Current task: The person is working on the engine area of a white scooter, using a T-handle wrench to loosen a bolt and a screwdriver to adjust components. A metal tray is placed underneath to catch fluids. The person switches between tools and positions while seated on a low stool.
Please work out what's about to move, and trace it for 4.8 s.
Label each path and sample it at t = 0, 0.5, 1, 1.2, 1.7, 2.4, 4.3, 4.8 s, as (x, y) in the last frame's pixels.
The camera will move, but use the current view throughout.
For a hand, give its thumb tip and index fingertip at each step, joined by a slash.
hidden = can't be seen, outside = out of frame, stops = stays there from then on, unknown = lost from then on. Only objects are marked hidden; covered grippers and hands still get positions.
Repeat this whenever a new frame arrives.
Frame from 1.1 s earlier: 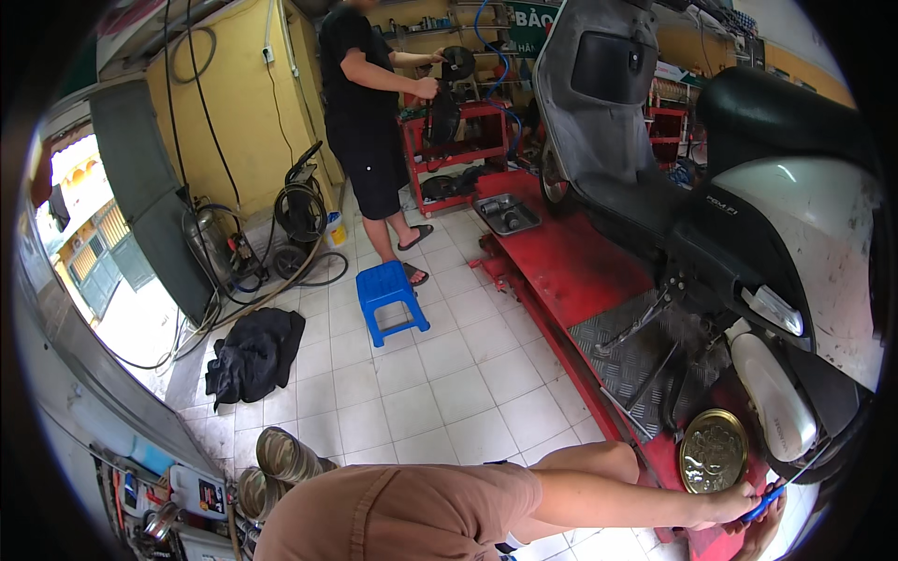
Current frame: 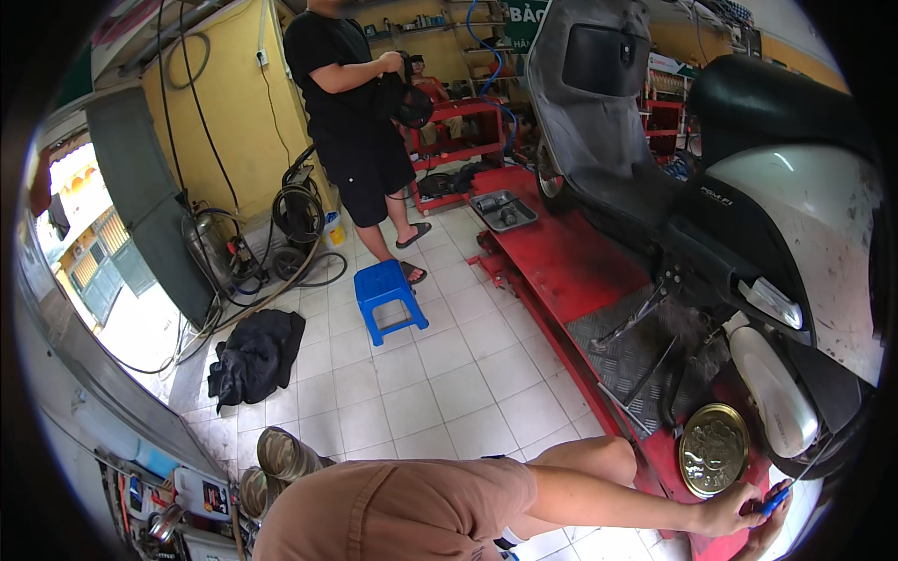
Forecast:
blue-handled screwdriver: (779, 498) (776, 496) (776, 497) (776, 498) (777, 494) (770, 500) (764, 512) (765, 512)
left hand: (758, 520)/(756, 512) (751, 523)/(755, 506) (753, 519)/(752, 511) (754, 518)/(751, 512) (757, 513)/(749, 514) (756, 523)/(748, 521) (740, 537)/(743, 527) (739, 537)/(736, 535)

